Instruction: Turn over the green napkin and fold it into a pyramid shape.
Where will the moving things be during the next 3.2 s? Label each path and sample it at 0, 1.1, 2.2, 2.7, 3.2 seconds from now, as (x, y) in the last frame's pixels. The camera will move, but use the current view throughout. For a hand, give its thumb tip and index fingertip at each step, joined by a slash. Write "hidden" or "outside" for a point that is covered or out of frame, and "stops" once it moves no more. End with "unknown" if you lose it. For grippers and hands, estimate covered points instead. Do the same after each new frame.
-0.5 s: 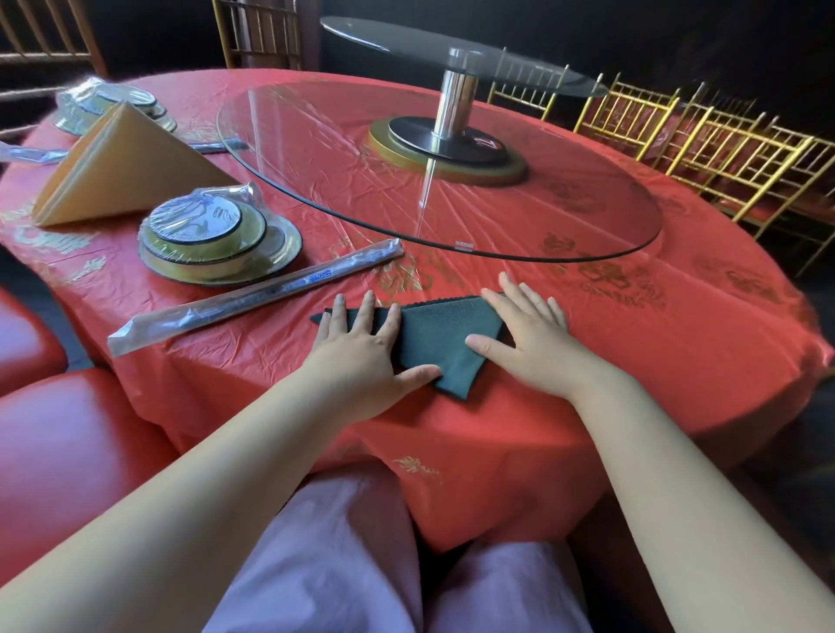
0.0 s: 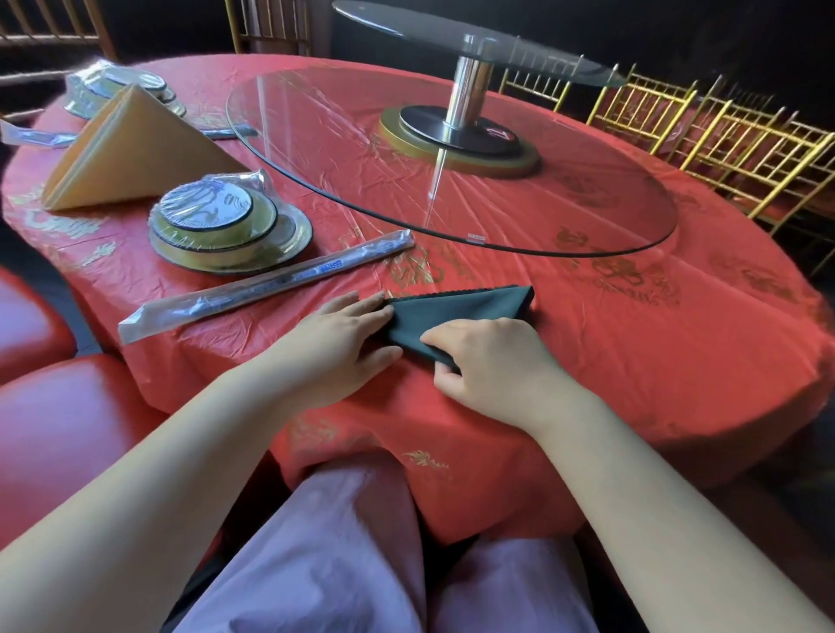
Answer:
dark green cloth napkin: (450, 317) (410, 276) (410, 298) (417, 304) (420, 299)
left hand: (407, 352)/(399, 300) (378, 200)/(412, 160) (410, 228)/(427, 227) (416, 231)/(432, 231) (418, 227)/(432, 215)
right hand: (433, 351)/(430, 340) (450, 183)/(428, 181) (444, 245)/(434, 235) (459, 263)/(450, 256) (466, 262)/(456, 259)

